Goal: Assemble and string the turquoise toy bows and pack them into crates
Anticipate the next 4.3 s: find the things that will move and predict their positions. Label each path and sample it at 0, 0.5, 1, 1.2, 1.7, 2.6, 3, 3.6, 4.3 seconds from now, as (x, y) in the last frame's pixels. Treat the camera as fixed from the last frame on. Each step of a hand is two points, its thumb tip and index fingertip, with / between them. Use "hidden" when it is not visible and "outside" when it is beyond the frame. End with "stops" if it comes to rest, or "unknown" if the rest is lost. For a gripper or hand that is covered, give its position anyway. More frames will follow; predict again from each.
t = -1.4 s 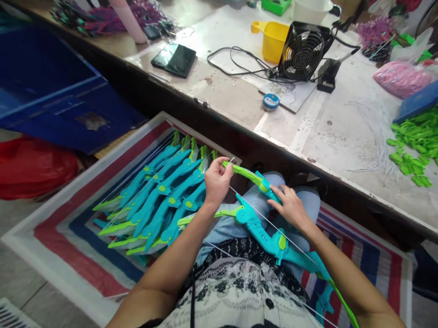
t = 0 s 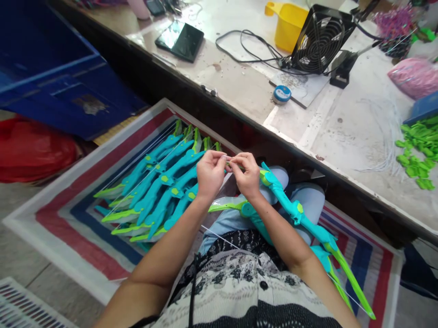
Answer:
turquoise and green toy bow: (296, 211) (300, 213) (303, 214) (302, 214) (303, 215) (297, 218) (299, 210) (286, 220) (260, 213)
turquoise and green toy bow: (264, 226) (264, 226) (264, 226) (264, 226) (264, 226) (264, 226) (313, 250) (301, 246) (248, 230)
white bowstring: (236, 175) (235, 170) (228, 181) (244, 184) (243, 191) (269, 219) (297, 189) (303, 211) (285, 199)
left hand: (229, 156)/(225, 157) (233, 159)/(228, 162) (241, 167)/(236, 165) (242, 167)/(236, 169) (240, 174)/(241, 173) (246, 236)/(254, 231) (276, 223)/(279, 218) (262, 219)/(277, 206) (239, 205)/(249, 195)
right hand: (231, 160)/(230, 164) (233, 161)/(225, 156) (237, 162)/(234, 166) (241, 164)/(238, 167) (240, 173)/(235, 175) (287, 219)/(291, 204) (300, 210)/(296, 206) (311, 205)/(308, 201) (287, 223)/(284, 212)

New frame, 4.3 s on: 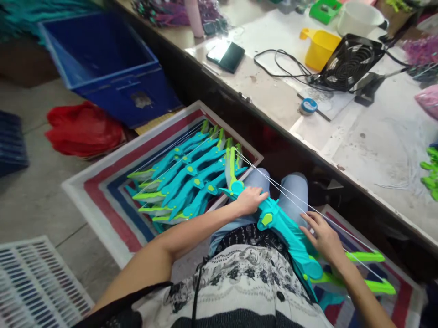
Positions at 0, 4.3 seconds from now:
white crate with striped liner: (363, 278) outside
left hand: (256, 202)/(265, 195) (305, 183)/(298, 182)
right hand: (302, 225)/(298, 214) (344, 312)/(334, 307)

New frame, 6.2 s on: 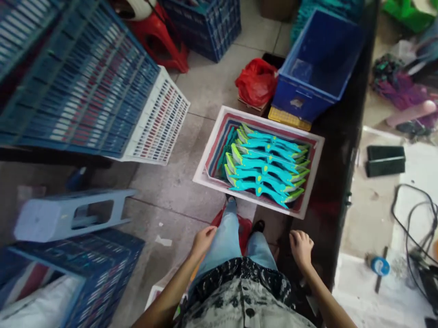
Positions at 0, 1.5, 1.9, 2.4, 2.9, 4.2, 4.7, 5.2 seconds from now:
turquoise and green toy bow: (272, 140) (272, 140) (272, 141) (282, 152) (270, 141) (263, 138) (261, 138) (259, 139)
turquoise and green toy bow: (268, 155) (268, 155) (268, 155) (269, 153) (262, 150) (256, 151) (253, 149) (250, 144)
left hand: (216, 224)/(218, 225) (217, 139)/(217, 142) (229, 135)/(230, 138) (235, 135)/(236, 139) (236, 129)/(238, 133) (237, 134)/(239, 135) (236, 131)/(237, 135) (234, 127)/(239, 130)
right hand: (291, 234)/(290, 234) (256, 139)/(256, 140) (264, 124)/(266, 127) (277, 146)/(279, 147) (252, 128)/(254, 130) (241, 129)/(244, 131) unknown

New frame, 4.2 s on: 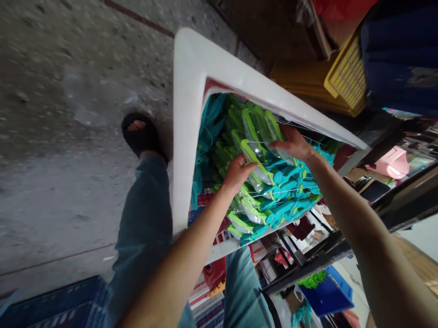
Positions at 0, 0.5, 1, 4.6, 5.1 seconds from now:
turquoise and green toy bow: (301, 153) (298, 155) (295, 158) (279, 154) (285, 156)
left hand: (259, 163)/(257, 157) (262, 163)/(258, 167) (243, 129)/(250, 128) unknown

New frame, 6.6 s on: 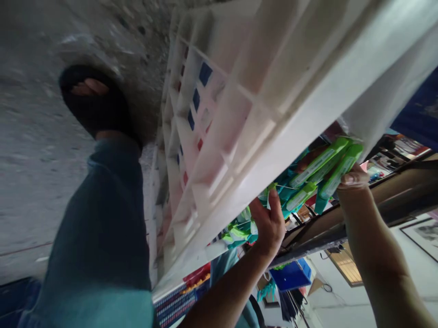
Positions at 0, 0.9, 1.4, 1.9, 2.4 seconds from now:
turquoise and green toy bow: (332, 182) (313, 174) (320, 175) (319, 174) (312, 170)
left hand: (272, 191)/(258, 177) (273, 146)/(270, 142) (265, 146)/(262, 147) (273, 174)/(264, 168) (275, 148)/(269, 140)
right hand: (344, 178)/(330, 164) (298, 148)/(281, 135) (313, 136)/(289, 131) (296, 144)/(282, 133) (290, 146)/(278, 131)

